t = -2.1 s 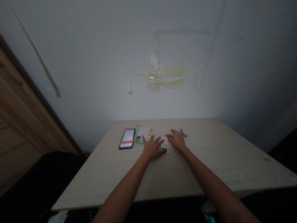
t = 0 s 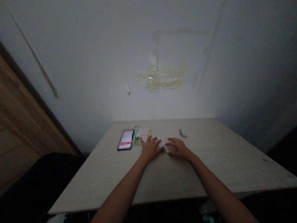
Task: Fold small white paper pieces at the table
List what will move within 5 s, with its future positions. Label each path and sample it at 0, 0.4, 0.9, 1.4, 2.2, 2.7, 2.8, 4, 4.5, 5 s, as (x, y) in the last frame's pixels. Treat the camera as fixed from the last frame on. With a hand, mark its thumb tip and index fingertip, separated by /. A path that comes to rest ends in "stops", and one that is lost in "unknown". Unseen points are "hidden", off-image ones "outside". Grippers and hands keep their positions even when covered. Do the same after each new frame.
left hand: (163, 148)/(162, 141) (162, 147)/(161, 143) (162, 148)/(162, 144) (162, 147)/(162, 145) (161, 146)/(157, 133) (159, 147)/(159, 140) (160, 146)/(159, 142) (162, 158)/(161, 145) (162, 154)/(161, 146) (161, 147)/(161, 144)
right hand: (169, 154)/(166, 145) (169, 152)/(167, 143) (169, 149)/(167, 144) (169, 148)/(166, 145) (171, 142)/(168, 141) (173, 146)/(169, 143) (172, 147)/(169, 143) (170, 157)/(166, 145) (170, 156)/(167, 145) (170, 150)/(168, 143)

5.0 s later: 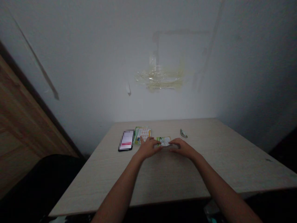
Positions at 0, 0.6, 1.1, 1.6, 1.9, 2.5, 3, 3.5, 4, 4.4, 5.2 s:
left hand: (162, 147)/(162, 144) (160, 144)/(159, 137) (159, 143)/(158, 134) (162, 146)/(161, 146) stops
right hand: (171, 150)/(169, 144) (171, 143)/(170, 143) (171, 143)/(171, 135) (169, 146)/(166, 144) (169, 148)/(166, 145) (168, 148)/(166, 147) (169, 149)/(167, 147) (167, 145)/(166, 143) (166, 144)/(166, 142) stops

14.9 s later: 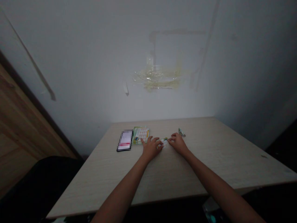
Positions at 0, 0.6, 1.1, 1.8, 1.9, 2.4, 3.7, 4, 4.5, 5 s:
right hand: (169, 140)/(168, 140) (169, 140)/(168, 139) (167, 142)/(168, 141) (167, 146)/(168, 141) (167, 146)/(168, 141) (168, 144)/(167, 144) (168, 142)/(166, 139) (167, 143)/(165, 143) stops

